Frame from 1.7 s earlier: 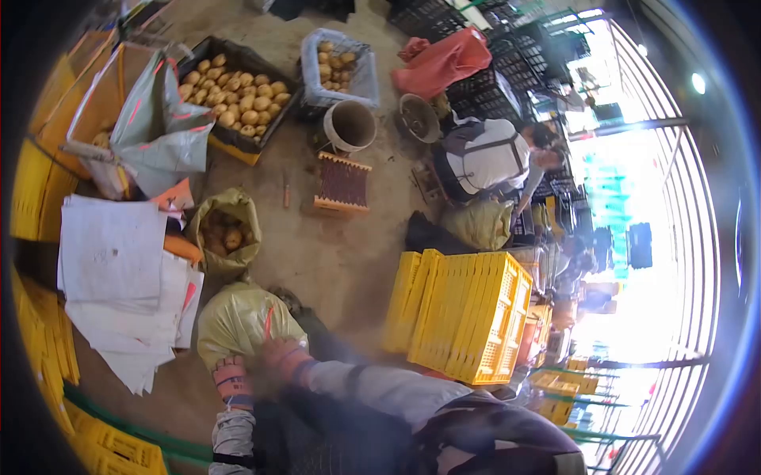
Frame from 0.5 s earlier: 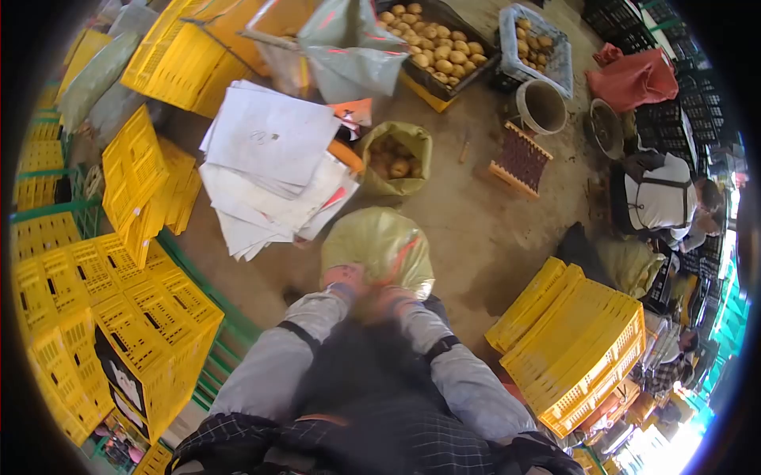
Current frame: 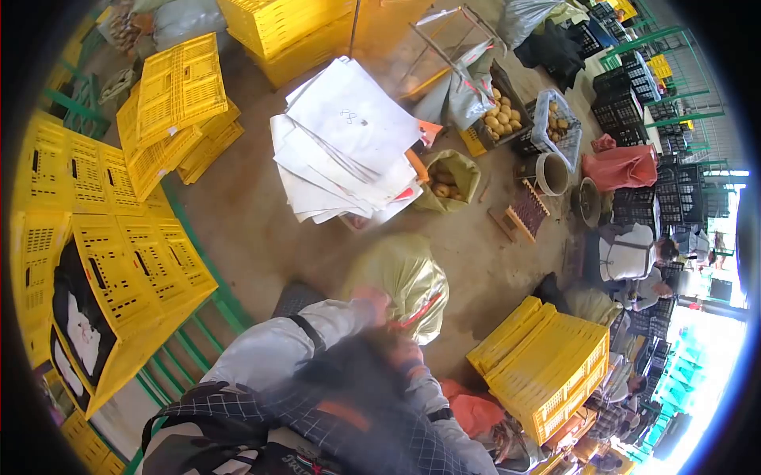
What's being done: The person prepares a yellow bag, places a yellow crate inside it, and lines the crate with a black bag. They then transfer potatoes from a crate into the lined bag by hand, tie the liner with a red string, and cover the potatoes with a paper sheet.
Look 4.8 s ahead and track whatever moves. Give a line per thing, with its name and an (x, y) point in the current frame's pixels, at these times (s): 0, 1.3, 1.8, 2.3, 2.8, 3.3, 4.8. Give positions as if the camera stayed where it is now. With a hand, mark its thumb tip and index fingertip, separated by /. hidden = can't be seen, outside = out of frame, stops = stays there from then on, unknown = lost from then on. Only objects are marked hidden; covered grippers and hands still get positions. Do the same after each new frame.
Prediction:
filled yellow sack: (398, 285) (326, 256) (317, 238) (306, 243) (296, 244) (300, 246) (277, 175)
stack of white paper sheets: (345, 142) (345, 142) (345, 142) (345, 142) (345, 142) (345, 142) (347, 110)
left hand: (382, 317)/(381, 306) (306, 267)/(309, 265) (302, 235)/(311, 225) (265, 194)/(261, 191) (264, 198)/(273, 205) (279, 189)/(265, 202) (278, 117)/(277, 113)
right hand: (381, 348)/(391, 332) (291, 270)/(301, 266) (291, 266)/(301, 261) (347, 262)/(351, 263) (327, 264)/(331, 269) (316, 273)/(327, 270) (290, 130)/(308, 118)

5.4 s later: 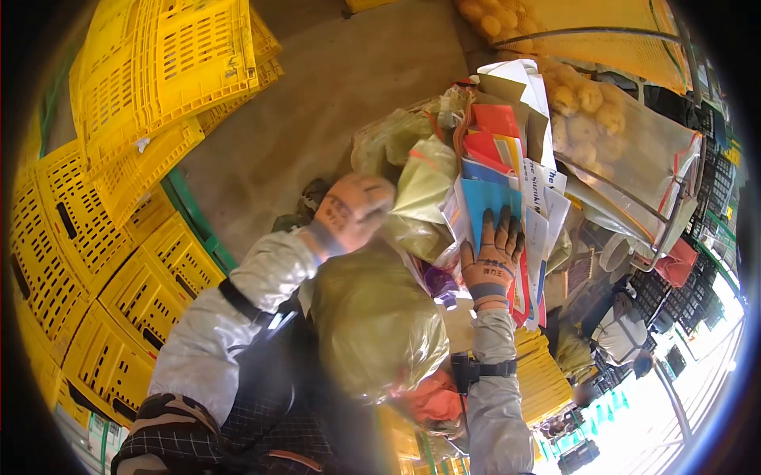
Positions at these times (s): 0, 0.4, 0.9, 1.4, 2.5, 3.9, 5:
stack of white paper sheets: (517, 190) (509, 184) (491, 172) (477, 186) stops
empty yellow woven bag: (419, 190) (413, 178) (392, 192) (382, 277) (190, 272) outside (609, 415)
left hand: (381, 220)/(387, 201) (404, 244)/(417, 231) (399, 266)/(406, 254) (358, 334)/(364, 325) unknown
right hand: (469, 243)/(492, 211) (452, 248)/(474, 216) (420, 279)/(420, 261) (392, 225)/(403, 208) (381, 209)/(393, 193) outside (594, 434)/(600, 430)

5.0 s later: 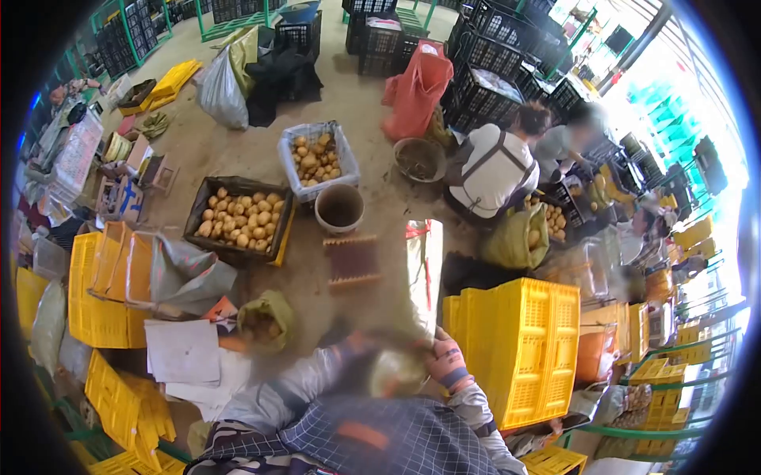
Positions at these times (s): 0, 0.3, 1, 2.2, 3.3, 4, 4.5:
empty yellow woven bag: (410, 303) (428, 211) (452, 88) (350, 19) (276, 30) (249, 22) (245, 24)
left hand: (385, 349)/(397, 338) (411, 244)/(410, 233) (437, 99)/(435, 99) (317, 20)/(321, 20) (260, 32)/(254, 37) (235, 40)/(230, 46) (240, 40)/(238, 49)
right hand: (425, 351)/(415, 338) (431, 250)/(429, 242) (478, 91)/(471, 92) (362, 14)/(363, 14) (267, 8)/(263, 6) (255, 6)/(251, 12) (244, 10)/(238, 9)

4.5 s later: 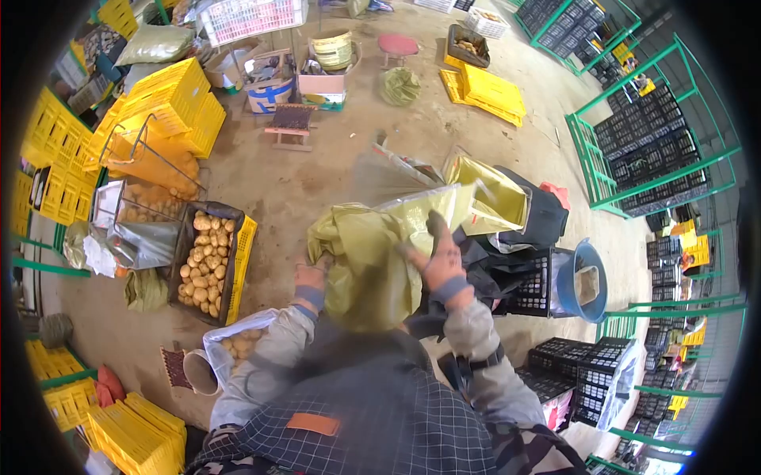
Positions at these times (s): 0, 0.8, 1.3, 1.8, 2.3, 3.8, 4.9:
empty yellow woven bag: (375, 259) (375, 262) (353, 272) (367, 279) (352, 304) (352, 280) (331, 154)
left hand: (332, 257)/(317, 255) (350, 280)/(329, 249) (266, 285)/(284, 264) (341, 269)/(333, 245) (263, 297)/(277, 278) (282, 256)/(296, 258) (328, 136)/(327, 146)
right hand: (402, 248)/(436, 212) (403, 239)/(410, 214) (460, 270)/(440, 258) (372, 247)/(375, 215) (419, 289)/(407, 282) (376, 232)/(372, 227) (405, 249)/(406, 255)

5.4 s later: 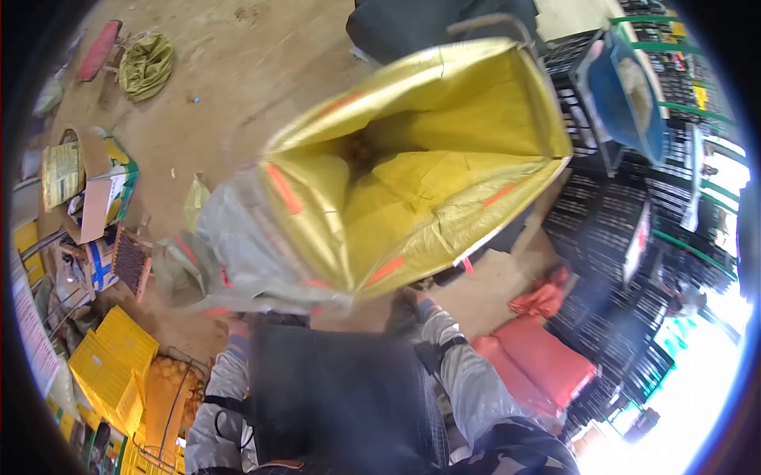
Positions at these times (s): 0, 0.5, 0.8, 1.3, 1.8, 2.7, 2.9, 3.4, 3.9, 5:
black fabric sheets: (487, 247) (486, 208) (497, 186) (487, 190) (463, 184) (365, 282) (359, 284) (357, 277) (349, 301) (328, 307)
black plastic crate: hidden hidden hidden hidden hidden (435, 261) (433, 267) (441, 263) (430, 268) (319, 266)
left hand: (254, 309)/(252, 303) (355, 334)/(351, 325) (424, 321)/(419, 309) (481, 257)/(479, 251) (428, 224)/(435, 218) (319, 329)/(330, 324) (318, 353)/(317, 342) (326, 356)/(307, 342) (295, 456)/(287, 447) (202, 426)/(206, 424)
right hand: (409, 303)/(408, 297) (449, 289)/(439, 288) (523, 218)/(516, 209) (494, 254)/(504, 239) (478, 234)/(486, 220) (400, 352)/(394, 330) (406, 334)/(421, 308) (400, 324)/(410, 300) (383, 381)/(384, 365) (289, 416)/(294, 408)

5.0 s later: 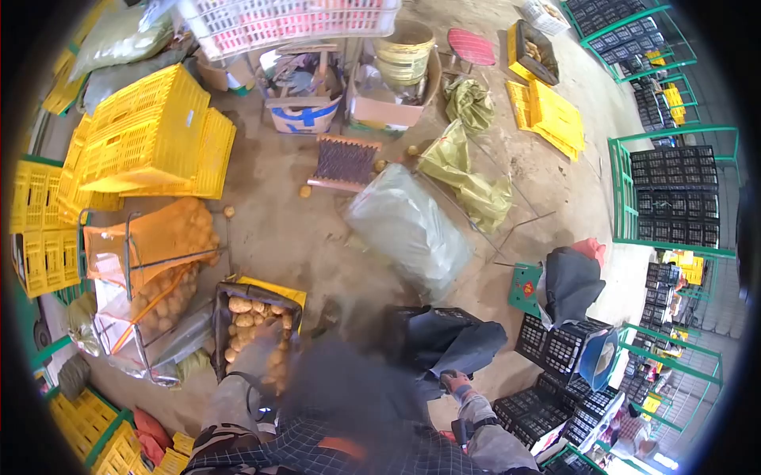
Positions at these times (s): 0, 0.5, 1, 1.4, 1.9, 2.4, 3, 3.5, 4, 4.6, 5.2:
black plastic crate: (434, 318) (454, 316) (474, 314) stops
yellow bag on metal stand: (466, 176) (466, 176) (466, 176) (464, 179) (500, 195) (531, 219) (529, 215) (535, 203) (515, 199) (539, 306) (548, 330)
left hand: (280, 324)/(281, 325) (358, 219)/(355, 219) (357, 218)/(358, 224) (370, 220)/(370, 224) (474, 204)/(477, 213) (537, 232)/(533, 228) (536, 230)/(535, 221) (540, 209)/(539, 207) (508, 191)/(505, 189) (560, 301)/(553, 297) (556, 316)/(549, 307)
right hand: (441, 376)/(442, 374) (437, 266)/(442, 261) (413, 149)/(416, 140) (426, 165)/(428, 160) (515, 220)/(518, 216) (561, 265)/(567, 261) (559, 266)/(563, 258) (565, 245)/(569, 242) (526, 229)/(530, 228) (550, 323)/(559, 323) (539, 342)/(549, 339)

